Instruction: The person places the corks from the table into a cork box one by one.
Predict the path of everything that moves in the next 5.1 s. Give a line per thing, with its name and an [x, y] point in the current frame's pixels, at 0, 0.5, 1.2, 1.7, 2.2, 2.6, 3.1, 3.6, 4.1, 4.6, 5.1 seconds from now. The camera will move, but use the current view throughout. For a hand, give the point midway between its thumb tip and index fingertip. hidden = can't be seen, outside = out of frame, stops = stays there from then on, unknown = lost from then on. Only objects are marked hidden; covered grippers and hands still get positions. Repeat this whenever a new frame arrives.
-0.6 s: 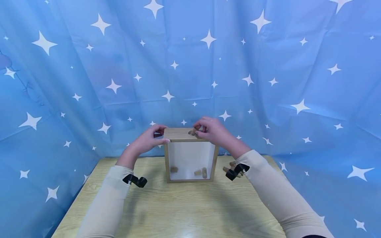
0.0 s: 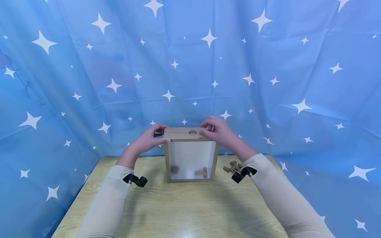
pale cork: [238, 173] [238, 173] [238, 173] [238, 173] [238, 173] [237, 174] [237, 174] [236, 177] [236, 172] [234, 168] [235, 157]
right hand: [205, 131] [224, 134] [241, 152] [243, 166] [241, 172] [241, 172] [241, 173] [241, 177] [240, 172] [239, 169] [238, 157]

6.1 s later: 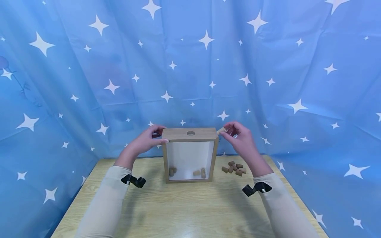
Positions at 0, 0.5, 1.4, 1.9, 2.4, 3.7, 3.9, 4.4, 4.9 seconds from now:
pale cork: [221, 131] [208, 127] [193, 129] [192, 133] [193, 169] stops
right hand: [226, 131] [214, 127] [197, 129] [196, 130] [203, 130] [241, 153] [243, 159] [244, 167] [242, 170]

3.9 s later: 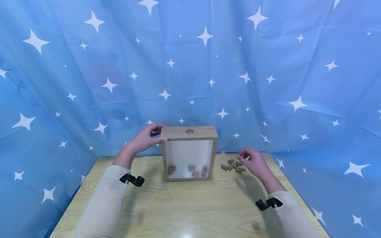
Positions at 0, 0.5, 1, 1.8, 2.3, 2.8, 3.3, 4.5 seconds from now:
tan cork: [239, 171] [239, 171] [239, 171] [238, 170] [237, 171] [234, 169] [230, 161] [229, 139]
right hand: [243, 157] [244, 165] [242, 168] [242, 172] [241, 173] [238, 170] [235, 163] [235, 141]

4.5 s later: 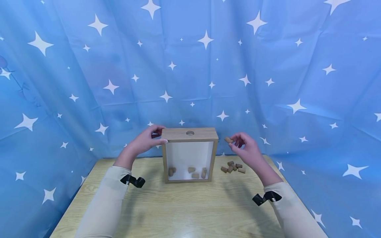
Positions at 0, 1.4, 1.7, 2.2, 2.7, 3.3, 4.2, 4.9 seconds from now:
tan cork: [229, 140] [204, 130] [198, 130] [193, 131] [191, 133] [176, 175] stops
right hand: [234, 143] [210, 130] [205, 130] [199, 130] [196, 131] [205, 132] [239, 144] [248, 164]

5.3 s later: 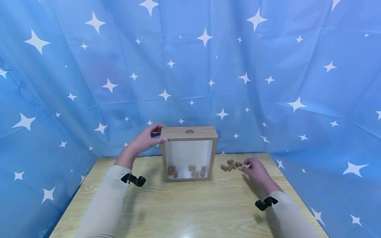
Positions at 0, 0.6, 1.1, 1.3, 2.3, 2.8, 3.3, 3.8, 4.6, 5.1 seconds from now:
tan cork: [241, 169] [241, 168] [241, 165] [241, 162] [235, 143] [229, 133] [211, 128] [199, 128] [191, 131] [180, 172]
right hand: [248, 167] [248, 169] [248, 165] [247, 162] [241, 144] [235, 133] [218, 127] [205, 127] [196, 129] [197, 130]

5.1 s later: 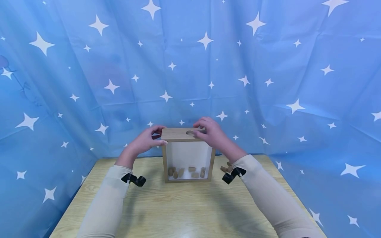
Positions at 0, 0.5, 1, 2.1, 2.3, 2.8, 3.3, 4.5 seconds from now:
right hand: [198, 131] [211, 130] [225, 134] [245, 159] [244, 162] [242, 164] [242, 166] [243, 160]

